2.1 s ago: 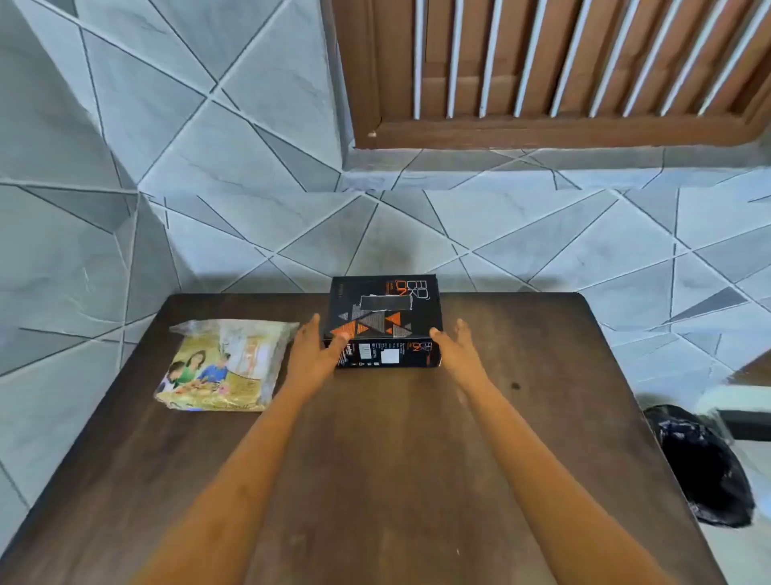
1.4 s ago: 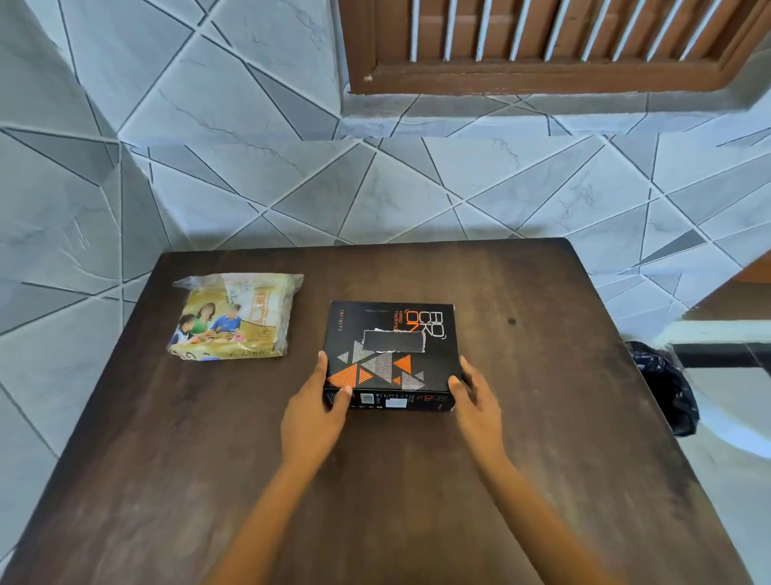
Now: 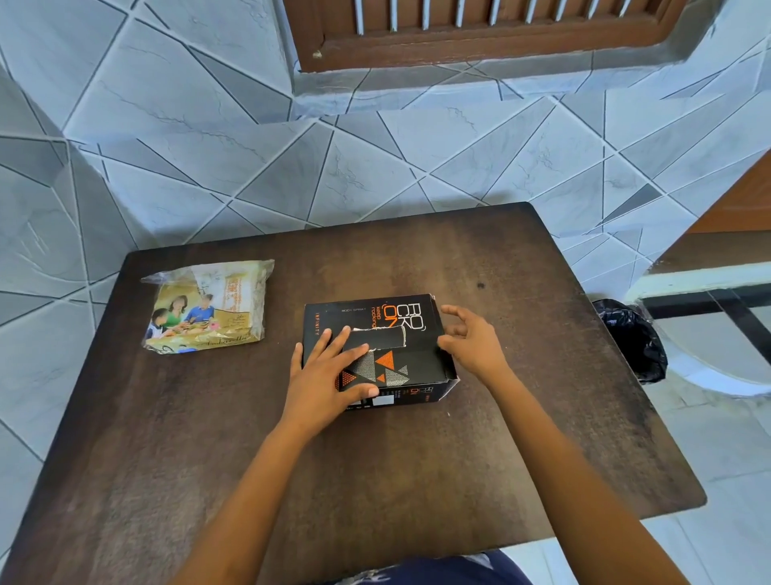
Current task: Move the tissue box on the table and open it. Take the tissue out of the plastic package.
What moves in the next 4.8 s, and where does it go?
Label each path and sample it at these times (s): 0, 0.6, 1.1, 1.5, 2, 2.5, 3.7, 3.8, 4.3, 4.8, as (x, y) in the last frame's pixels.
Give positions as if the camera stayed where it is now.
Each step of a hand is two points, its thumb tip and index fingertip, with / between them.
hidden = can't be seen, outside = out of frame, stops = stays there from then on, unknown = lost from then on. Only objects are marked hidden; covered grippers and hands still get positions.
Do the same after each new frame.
black and orange cardboard tissue box: (377, 350) (373, 345) (366, 316) (367, 304) stops
clear plastic package with yellow print: (207, 308) (207, 308) (207, 308) (207, 308) (207, 308) (206, 305) (334, 493) (332, 499) (342, 466) (345, 453)
stack of white tissues with orange border: (210, 309) (210, 309) (210, 309) (210, 309) (210, 309) (202, 307) (333, 501) (331, 507) (337, 473) (341, 459)
left hand: (382, 387)/(367, 339) (381, 382)/(366, 335) (358, 347)/(340, 317) (327, 337)/(330, 312) (161, 341)/(154, 325) (163, 326)/(155, 308) (270, 465)/(301, 424) (283, 448)/(299, 410) (311, 465)/(290, 405) (338, 475)/(334, 423)
right hand: (440, 340)/(439, 306) (489, 358)/(487, 324) (414, 335)/(427, 295) (415, 333)/(419, 292) (230, 327)/(237, 290) (231, 316)/(246, 293) (391, 479)/(398, 501) (375, 488)/(393, 444) (372, 466)/(390, 412) (358, 452)/(363, 420)

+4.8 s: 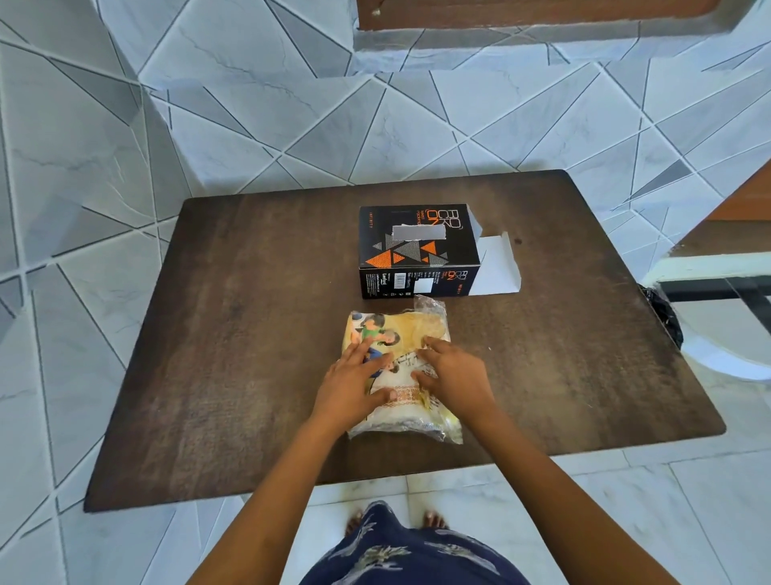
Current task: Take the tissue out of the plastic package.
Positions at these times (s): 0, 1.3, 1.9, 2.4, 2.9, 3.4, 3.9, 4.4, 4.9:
clear plastic package with yellow print: (400, 372) (425, 373) (430, 372) (437, 370) (441, 372) (441, 371) (435, 371) (427, 368) (425, 370)
left hand: (395, 387)/(390, 346) (397, 387)/(392, 344) (400, 383)/(398, 345) (402, 382)/(400, 345) (402, 382)/(399, 346) (401, 374)/(390, 341) (368, 369)/(362, 348) (352, 374)/(351, 349) (348, 369)/(354, 374)
right hand: (415, 367)/(416, 343) (500, 353)/(496, 347) (504, 343)/(500, 347) (505, 335)/(502, 342) (511, 333)/(510, 338) (498, 358)/(492, 363) (487, 358)/(471, 360) (428, 348)/(442, 348) (427, 355)/(425, 363)

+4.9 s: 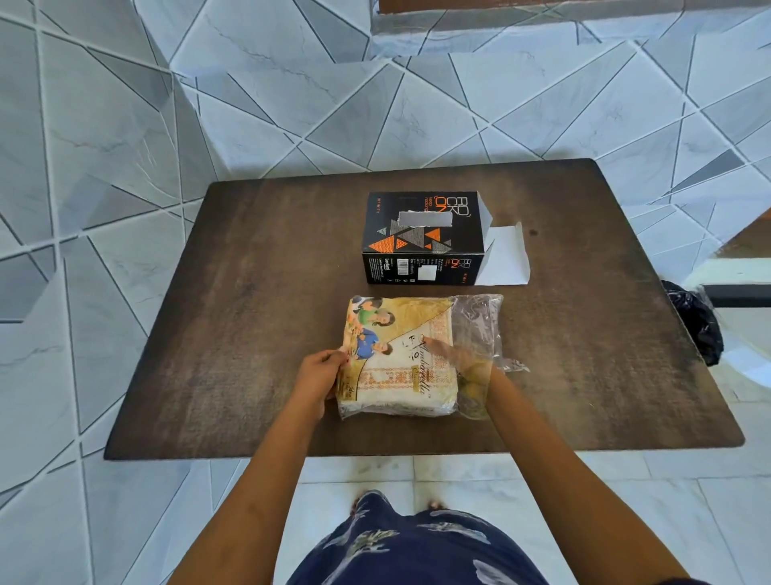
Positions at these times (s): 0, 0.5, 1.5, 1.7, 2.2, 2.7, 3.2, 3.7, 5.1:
clear plastic package with yellow print: (417, 355) (400, 354) (262, 333) (227, 317) (239, 283) (234, 286) stops
stack of white tissues with orange border: (400, 356) (420, 354) (388, 323) (374, 316) (356, 323) (345, 324) (330, 324) (296, 361) (270, 348)
left hand: (344, 349)/(351, 354) (323, 348)/(321, 353) (200, 340)/(175, 362) (147, 358)/(146, 373) (221, 329)/(229, 329) (258, 326)/(272, 343) (277, 312)/(328, 322) (272, 358)/(275, 357) (220, 338)/(281, 351)
right hand: (421, 340)/(425, 350) (441, 344)/(438, 346) (414, 315)/(411, 315) (400, 304)/(398, 306) (386, 313)/(382, 315) (372, 317)/(373, 315) (364, 329)/(350, 324) (332, 355)/(336, 356) (303, 338)/(296, 326)

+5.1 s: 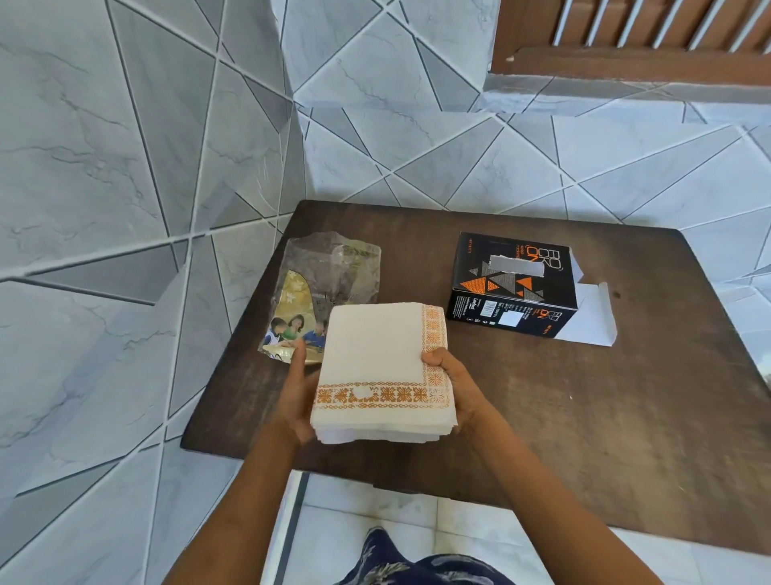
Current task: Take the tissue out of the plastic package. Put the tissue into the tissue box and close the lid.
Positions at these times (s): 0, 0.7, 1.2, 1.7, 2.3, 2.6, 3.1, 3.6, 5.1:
black and orange cardboard tissue box: (514, 283) (514, 283) (514, 283) (524, 281) (533, 298) (528, 293) (549, 307) (542, 289) (548, 295)
stack of white tissues with orange border: (384, 370) (373, 392) (383, 392) stops
left hand: (322, 350)/(373, 372) (348, 379)/(337, 380) (467, 299)/(455, 291) (487, 293)/(474, 265) (521, 317)/(486, 276) (541, 328)/(484, 283) (519, 240)/(504, 261) (542, 261)/(502, 219) (520, 306)/(514, 238)
right hand: (412, 365)/(394, 351) (404, 386)/(417, 386) (567, 332)/(568, 331) (565, 297)/(566, 302) (580, 322)/(614, 291) (566, 327)/(576, 299) (579, 265)/(589, 262) (566, 266)/(593, 231) (581, 322)/(605, 252)

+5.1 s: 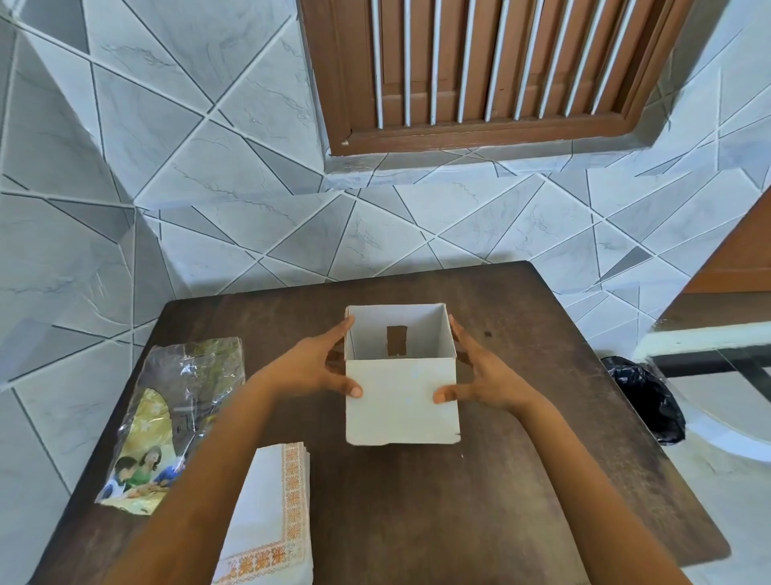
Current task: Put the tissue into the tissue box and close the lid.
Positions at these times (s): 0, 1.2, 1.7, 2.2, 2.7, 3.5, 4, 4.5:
black and orange cardboard tissue box: (401, 368) (389, 392) (380, 411) stops
stack of white tissues with orange border: (263, 516) (263, 516) (263, 516) (239, 528) (232, 509) (150, 354) (257, 315) (344, 291)
left hand: (370, 390)/(360, 317) (347, 405)/(327, 355) (224, 452)/(215, 428) (202, 534)/(195, 549) (190, 511)/(200, 511) (86, 403)/(41, 315) (221, 312)/(214, 266) (297, 253)/(309, 226)
right hand: (428, 394)/(440, 314) (411, 398)/(453, 329) (233, 487)/(239, 451) (270, 517)/(298, 512) (256, 499)/(268, 487) (211, 312)/(211, 316) (383, 239)/(333, 287) (397, 280)/(383, 267)

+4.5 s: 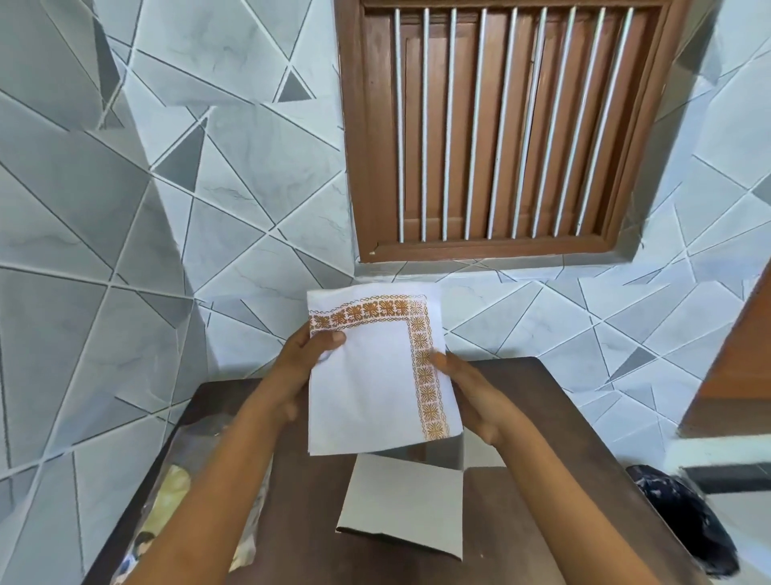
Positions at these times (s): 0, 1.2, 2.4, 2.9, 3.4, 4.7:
stack of white tissues with orange border: (379, 368) (417, 384) hidden (432, 422) (439, 398) (440, 408)
left hand: (348, 337)/(354, 318) (394, 392)/(385, 355) unknown
right hand: (422, 360)/(408, 352) (428, 398)/(455, 348) unknown

